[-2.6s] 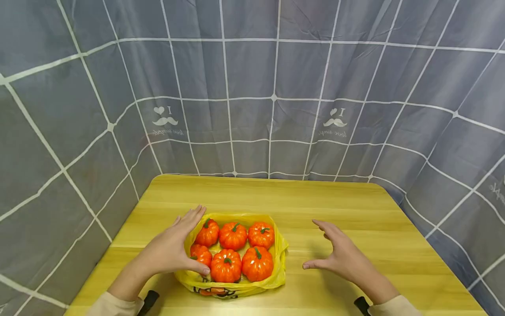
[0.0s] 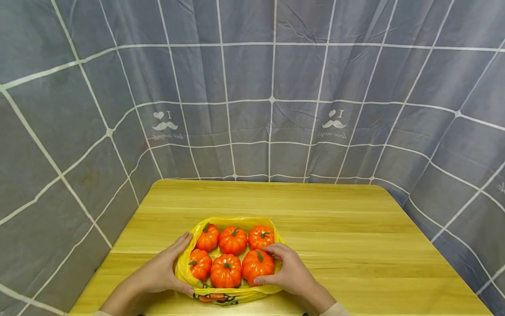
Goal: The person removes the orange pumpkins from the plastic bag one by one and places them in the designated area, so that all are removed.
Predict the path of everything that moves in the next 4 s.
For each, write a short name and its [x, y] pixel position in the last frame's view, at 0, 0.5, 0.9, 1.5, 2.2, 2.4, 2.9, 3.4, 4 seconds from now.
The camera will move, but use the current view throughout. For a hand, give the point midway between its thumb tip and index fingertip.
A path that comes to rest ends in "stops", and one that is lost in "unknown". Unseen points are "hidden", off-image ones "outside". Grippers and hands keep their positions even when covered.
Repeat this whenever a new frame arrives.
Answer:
small orange pumpkin: [258, 267] [272, 249] [298, 239] [337, 234] [370, 236] [373, 237] stops
right hand: [253, 266] [270, 249] [298, 238] [338, 231] [371, 233] [375, 233] [375, 224] [337, 217] [284, 227]

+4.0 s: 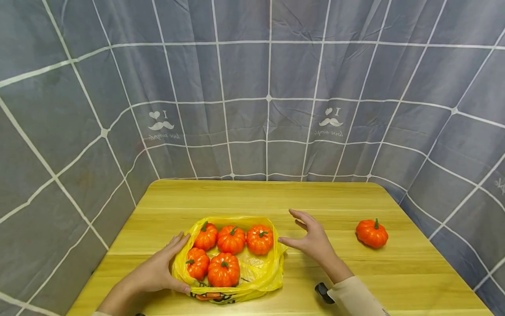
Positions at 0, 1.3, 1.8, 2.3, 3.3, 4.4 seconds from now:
small orange pumpkin: [260, 240] [260, 240] [260, 240] [265, 233] [327, 230] [344, 234]
right hand: [282, 226] [256, 237] [255, 240] [262, 233] [324, 230] [342, 233]

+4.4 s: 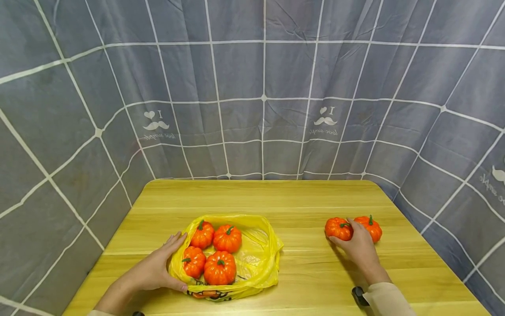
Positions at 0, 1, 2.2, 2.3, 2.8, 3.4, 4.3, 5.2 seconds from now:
small orange pumpkin: [220, 269] [220, 269] [220, 269] [220, 269] [220, 269] [220, 269] [252, 241] [303, 229]
right hand: [337, 229] [306, 226] [234, 258] [230, 261] [219, 270] [217, 269] [250, 242] [302, 228]

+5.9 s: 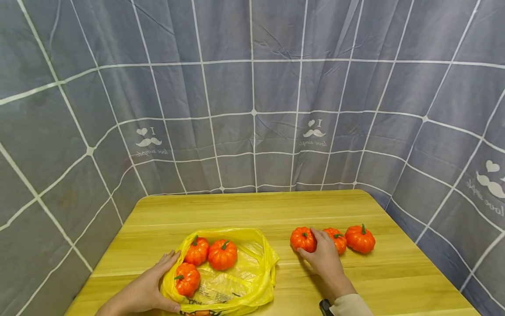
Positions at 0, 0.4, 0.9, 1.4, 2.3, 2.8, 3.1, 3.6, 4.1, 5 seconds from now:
right hand: [303, 240] [299, 236] [291, 234] [281, 235] [253, 243] [241, 246] [234, 249] [224, 255] [219, 256] [219, 259]

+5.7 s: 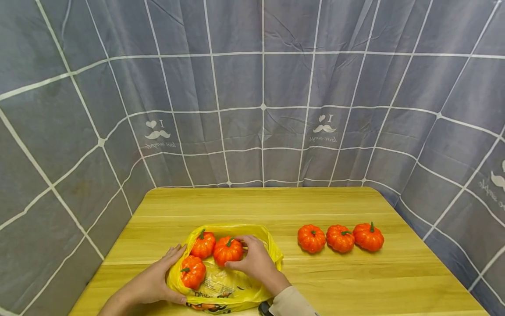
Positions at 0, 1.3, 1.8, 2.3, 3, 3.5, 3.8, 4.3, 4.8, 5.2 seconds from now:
small orange pumpkin: [228, 252] [257, 249] [285, 253] [320, 264] [366, 270] [377, 271] stops
right hand: [226, 253] [259, 248] [287, 253] [322, 263] [370, 272] [381, 271] [383, 272] [381, 262] [362, 255] [325, 253]

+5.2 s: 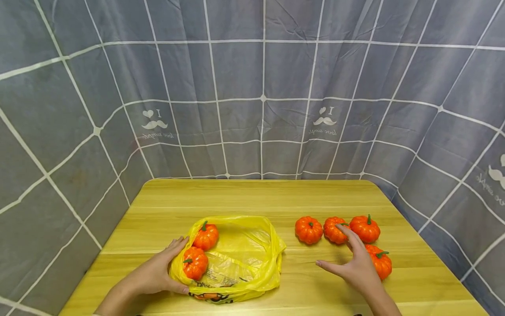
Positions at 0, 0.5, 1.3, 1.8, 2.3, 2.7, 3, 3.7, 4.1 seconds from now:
right hand: [325, 244] [287, 243] [234, 255] [214, 260] [197, 267] [194, 265] [193, 264] [194, 267] [202, 267]

